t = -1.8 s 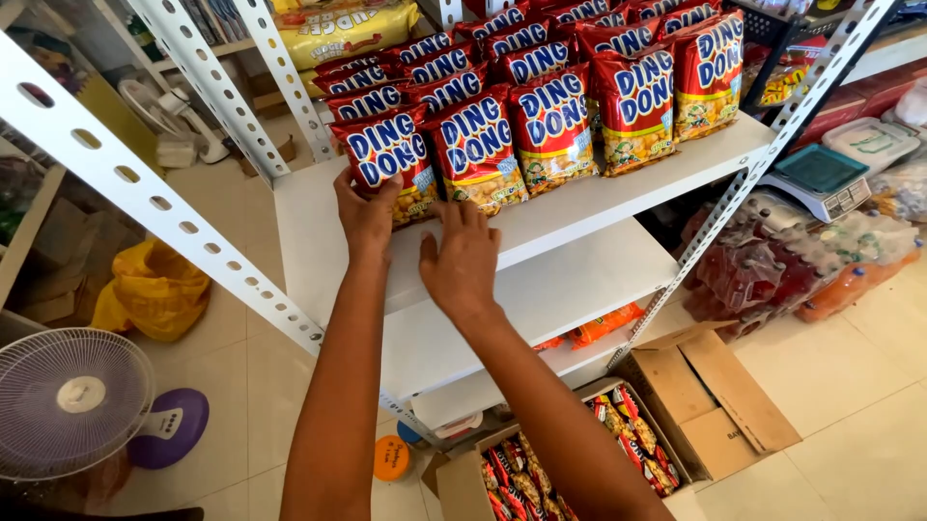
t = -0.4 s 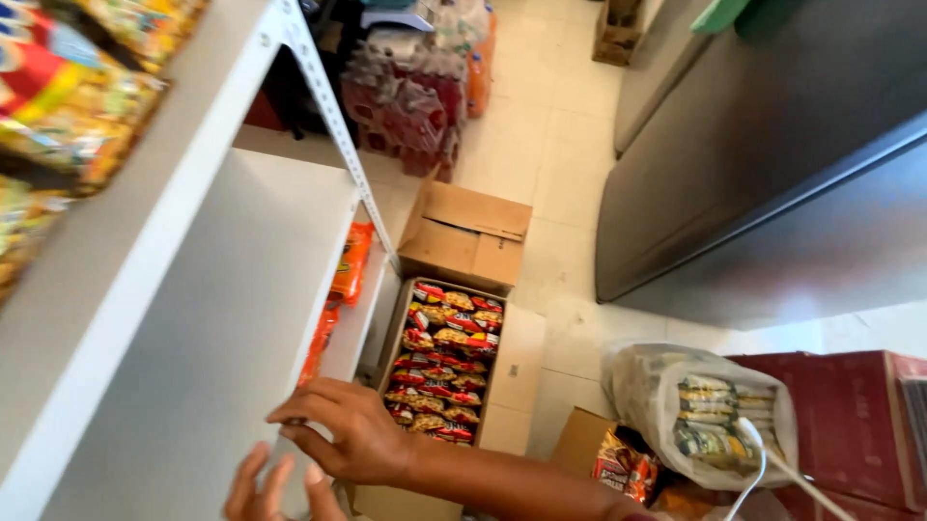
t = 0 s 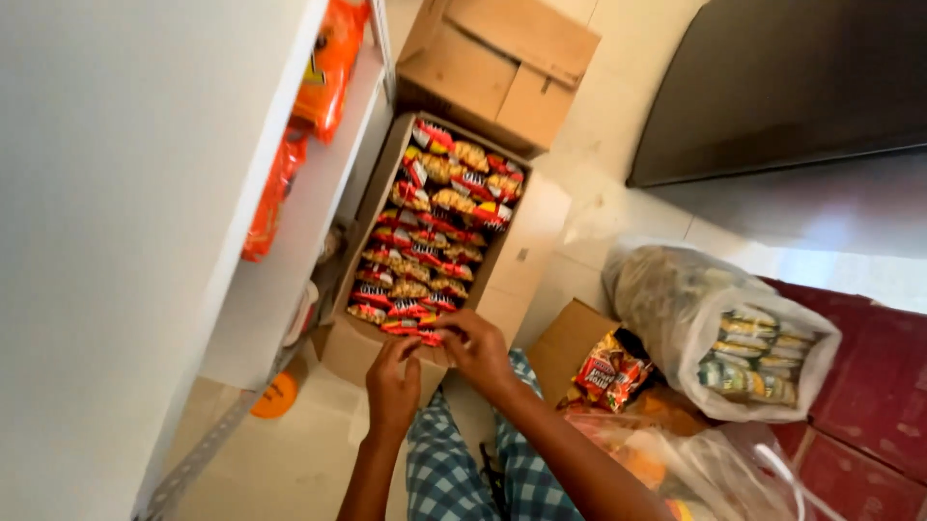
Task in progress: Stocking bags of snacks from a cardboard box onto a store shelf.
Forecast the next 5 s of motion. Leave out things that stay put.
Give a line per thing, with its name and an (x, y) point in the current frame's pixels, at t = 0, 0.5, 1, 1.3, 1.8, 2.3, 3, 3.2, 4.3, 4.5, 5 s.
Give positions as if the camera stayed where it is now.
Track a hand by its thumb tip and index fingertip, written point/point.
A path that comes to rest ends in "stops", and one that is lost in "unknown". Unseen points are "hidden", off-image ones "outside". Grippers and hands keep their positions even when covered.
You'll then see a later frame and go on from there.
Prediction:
red Ding Dong snack bag: (410, 195) (410, 195) (408, 188) (409, 193) (419, 239) (451, 383) outside outside hidden hidden hidden
left hand: (409, 355)/(413, 336) (430, 284)/(425, 288) (420, 184)/(383, 199) (413, 204)/(377, 209) unknown
right hand: (441, 332)/(438, 324) (502, 333)/(501, 330) (512, 333)/(511, 331) (505, 332)/(504, 329) (462, 331)/(465, 323) (481, 300)/(462, 264) outside/(300, 503) outside unknown

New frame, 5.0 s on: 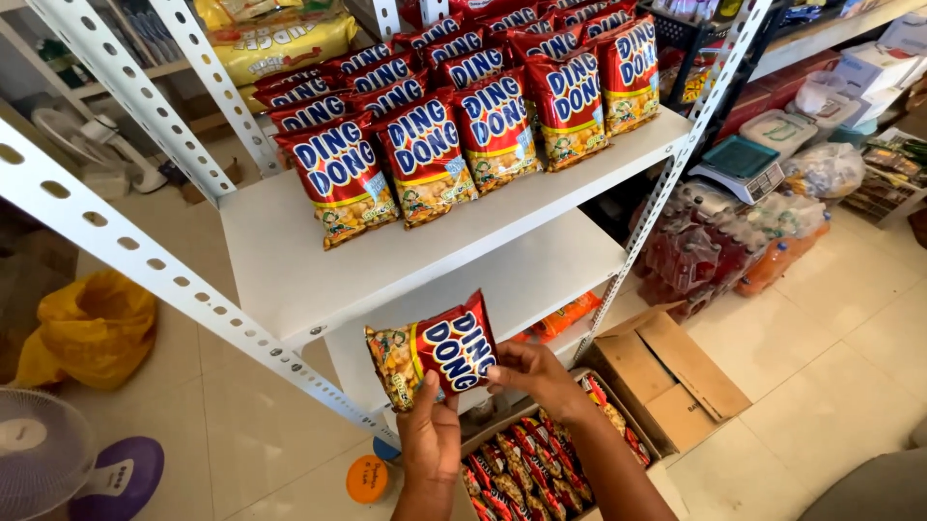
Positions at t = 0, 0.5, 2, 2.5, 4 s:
red Ding Dong snack bag: (432, 352) (448, 352) (338, 228) (294, 197) (245, 139)
left hand: (434, 377)/(412, 355) (455, 408)/(422, 372) (344, 280)/(272, 243) (301, 259)/(272, 211) (252, 163)/(250, 155)
right hand: (490, 372)/(479, 358) (497, 308)/(493, 301) (348, 233)/(355, 197) (302, 208)/(317, 178) (259, 239)/(267, 181)

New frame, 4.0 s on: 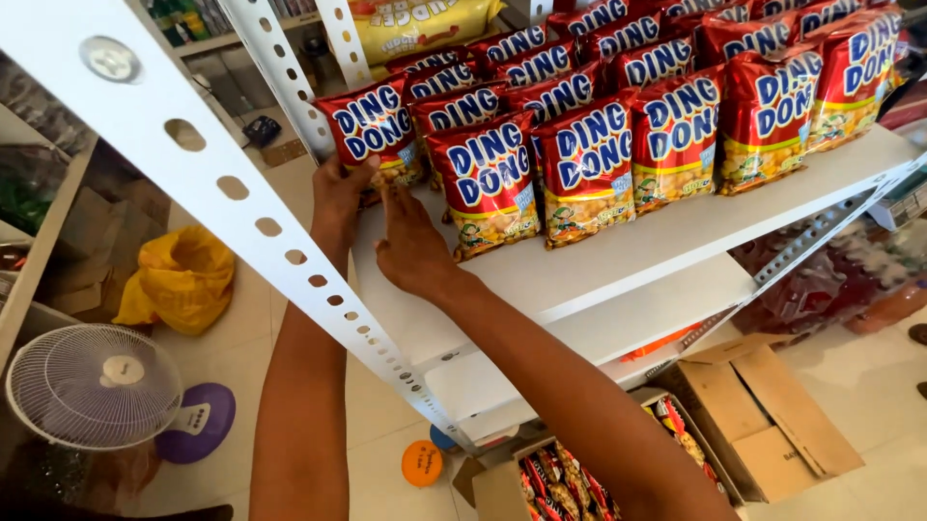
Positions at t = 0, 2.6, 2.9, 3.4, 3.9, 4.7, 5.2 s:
red Ding Dong snack bag: hidden hidden (669, 456) (669, 456) (676, 454) (708, 449) (828, 467)
left hand: (375, 159)/(370, 148) (566, 499)/(565, 488) (558, 495)/(555, 487) (604, 506)/(598, 510) (655, 463)/(637, 467) (635, 470)/(636, 466) (657, 486)/(663, 452)
right hand: (377, 244)/(390, 181) (660, 469)/(661, 450) (703, 509)/(702, 499) outside outside outside (732, 455)/(728, 441)

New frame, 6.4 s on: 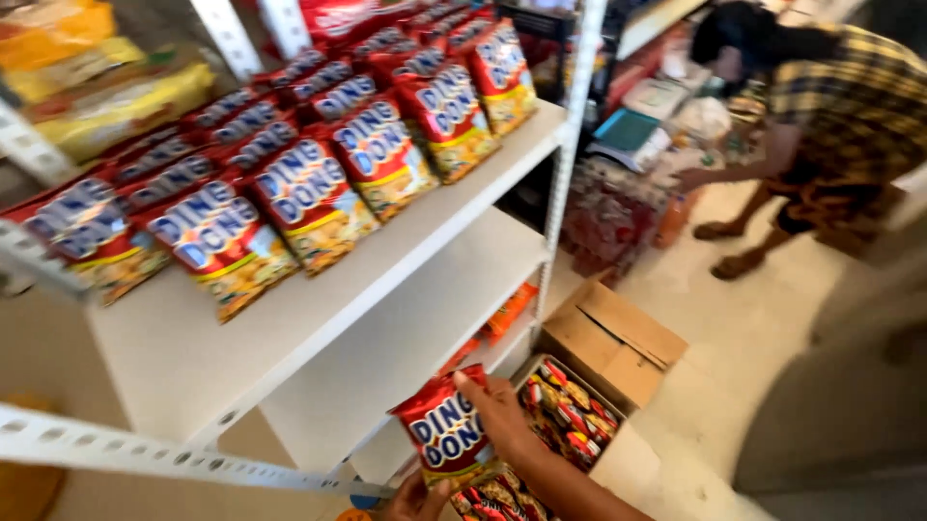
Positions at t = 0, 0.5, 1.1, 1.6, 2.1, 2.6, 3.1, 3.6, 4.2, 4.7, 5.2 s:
red Ding Dong snack bag: (446, 427) (435, 450) (141, 339) (19, 306) (39, 272) (61, 253) (66, 250) (70, 249) (79, 245) (64, 271) (64, 271)
right hand: (463, 376)/(461, 398) (441, 385)/(430, 405) (183, 259)/(197, 281) (1, 233)/(47, 270) (128, 252)/(107, 229) (157, 358)/(136, 338) (158, 368)/(139, 347) (159, 368)/(142, 348) (169, 361)/(154, 345) (221, 352)/(205, 327) (463, 385)/(455, 388)

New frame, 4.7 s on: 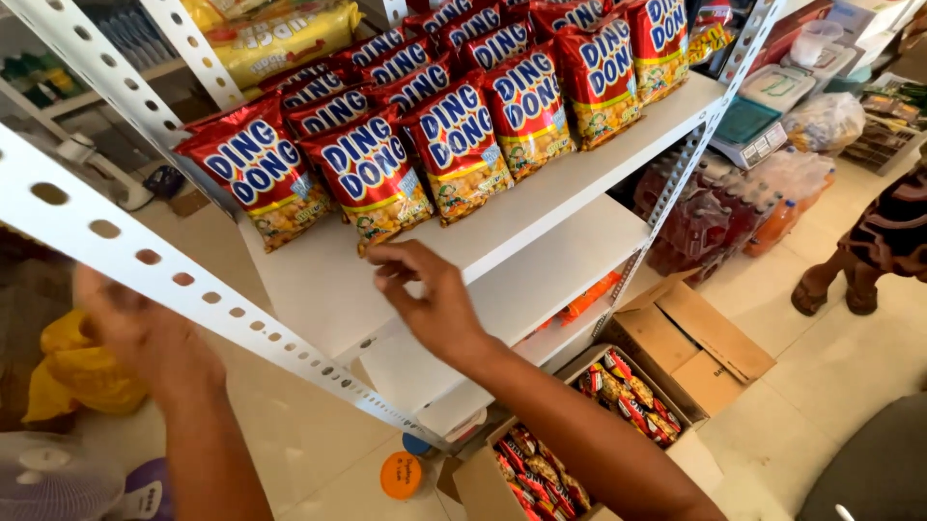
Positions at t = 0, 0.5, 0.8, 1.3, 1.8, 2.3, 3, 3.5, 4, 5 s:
red Ding Dong snack bag: hidden hidden (645, 444) (645, 444) (648, 457) (616, 451) (612, 376) (551, 412) (483, 448) (386, 179)
left hand: (174, 273)/(104, 253) (515, 438)/(507, 412) (568, 447)/(567, 440) (632, 462)/(626, 463) (638, 450)/(632, 453) (598, 427)/(600, 432) (632, 407)/(593, 357) (595, 455)/(533, 390) (503, 474)/(461, 415) (382, 357)/(343, 309)
right hand: (379, 282)/(370, 257) (578, 356)/(566, 357) (643, 415)/(638, 411) (679, 508)/(674, 506) outside (648, 474)/(673, 439) (626, 365)/(619, 342) (576, 360)/(568, 360) (504, 378)/(505, 400) (389, 239)/(397, 192)

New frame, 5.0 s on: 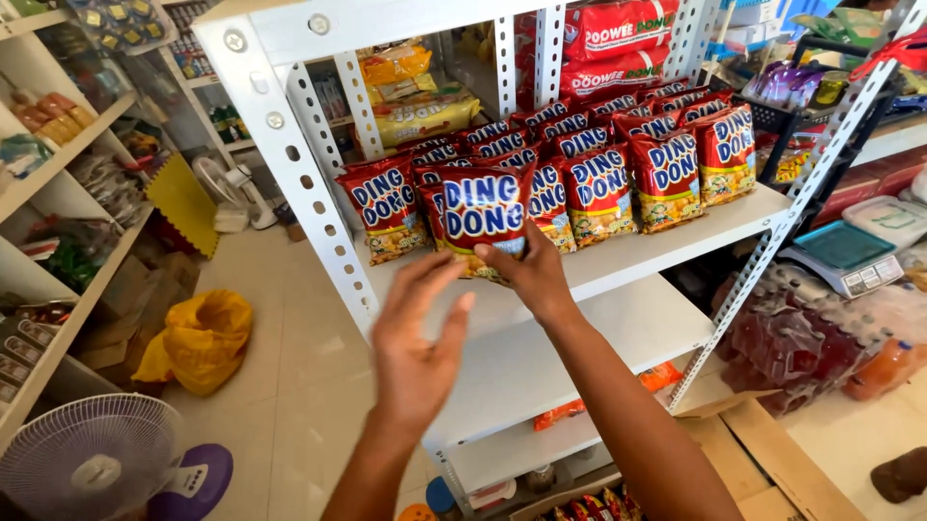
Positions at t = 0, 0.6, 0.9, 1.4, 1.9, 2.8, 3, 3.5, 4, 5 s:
red Ding Dong snack bag: (484, 217) (387, 252) (375, 250) (380, 243) (383, 241) (384, 240) (381, 239) (352, 238) hidden hidden
left hand: (468, 300)/(454, 263) (351, 295)/(349, 273) (383, 282)/(367, 247) (389, 268)/(378, 254) (386, 264)/(377, 250) (390, 265)/(368, 246) (391, 272)/(365, 241) (293, 427)/(284, 419) outside (650, 509)/(638, 514)
right hand: (479, 252)/(490, 225) (388, 278)/(402, 247) (392, 284)/(412, 244) (424, 290)/(426, 260) (433, 298)/(429, 269) (456, 310)/(447, 278) (507, 335)/(500, 307) (643, 439)/(635, 423) outside outside

